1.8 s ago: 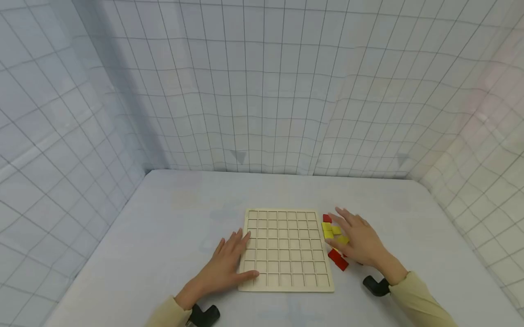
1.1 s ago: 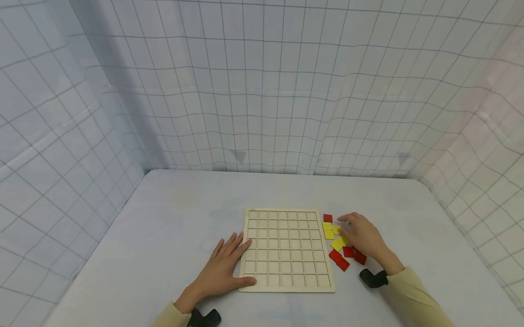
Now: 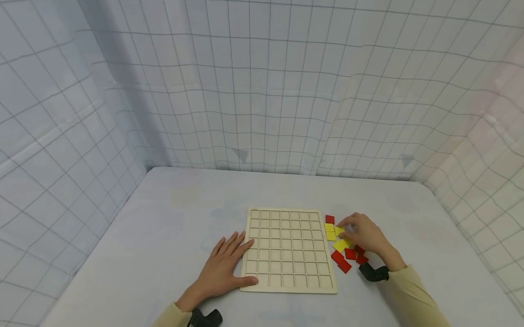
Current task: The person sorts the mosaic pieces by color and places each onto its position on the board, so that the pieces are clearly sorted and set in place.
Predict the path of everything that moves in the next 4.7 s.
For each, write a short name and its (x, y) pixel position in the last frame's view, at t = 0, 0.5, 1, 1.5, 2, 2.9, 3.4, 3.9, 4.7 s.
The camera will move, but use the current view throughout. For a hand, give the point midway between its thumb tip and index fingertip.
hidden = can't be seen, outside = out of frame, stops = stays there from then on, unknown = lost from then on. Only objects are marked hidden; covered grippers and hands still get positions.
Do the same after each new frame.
yellow square tile: (340, 231) (341, 231) (340, 232) (329, 226) (306, 227) (276, 229) (268, 229) stops
right hand: (330, 232) (331, 232) (332, 233) (321, 226) (299, 227) (270, 228) (261, 228) stops

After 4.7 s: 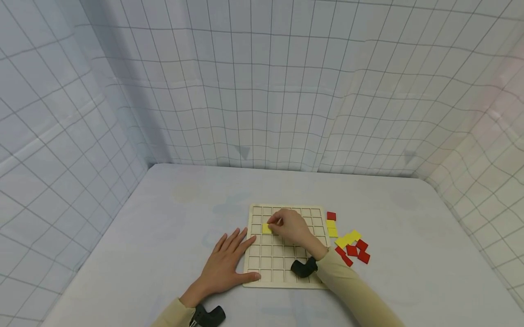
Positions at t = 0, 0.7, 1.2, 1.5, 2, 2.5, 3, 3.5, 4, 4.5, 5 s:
right hand: (260, 226) (260, 227) (262, 228) (266, 229) (285, 226) (318, 226) (324, 227) (325, 228) stops

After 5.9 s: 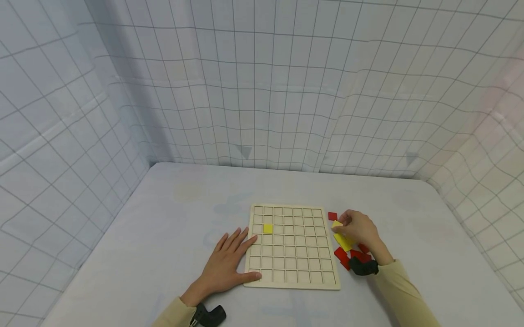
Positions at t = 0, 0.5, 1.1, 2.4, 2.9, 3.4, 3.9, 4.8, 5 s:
yellow square tile: (337, 224) (338, 224) (330, 221) (283, 225) (278, 226) stops
right hand: (329, 227) (330, 224) (324, 222) (277, 225) (272, 225) stops

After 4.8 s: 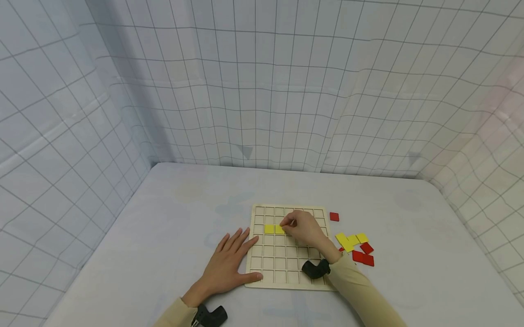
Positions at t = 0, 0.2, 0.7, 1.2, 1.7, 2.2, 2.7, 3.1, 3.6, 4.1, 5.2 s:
right hand: (273, 228) (274, 228) (276, 231) (301, 227) (322, 229) (326, 231) (326, 231) (328, 231) stops

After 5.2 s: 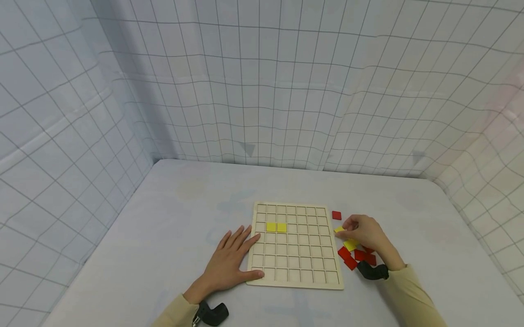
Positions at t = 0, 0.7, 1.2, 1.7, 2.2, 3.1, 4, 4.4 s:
yellow square tile: (340, 231) (342, 230) (342, 229) (341, 229) (335, 227) (311, 224) (292, 227) (292, 228)
right hand: (332, 232) (333, 232) (333, 231) (334, 229) (328, 227) (303, 223) (286, 226) (286, 227)

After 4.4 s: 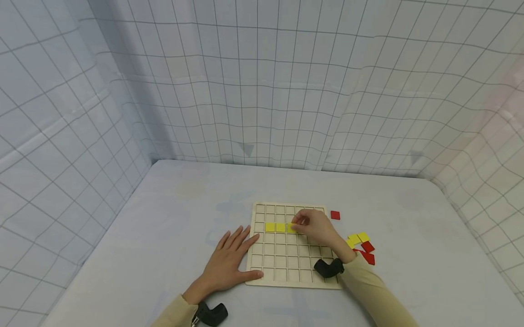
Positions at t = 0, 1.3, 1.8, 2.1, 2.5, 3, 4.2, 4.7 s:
right hand: (284, 227) (285, 229) (288, 234) (301, 234) (321, 234) (335, 238) (339, 244) (336, 240)

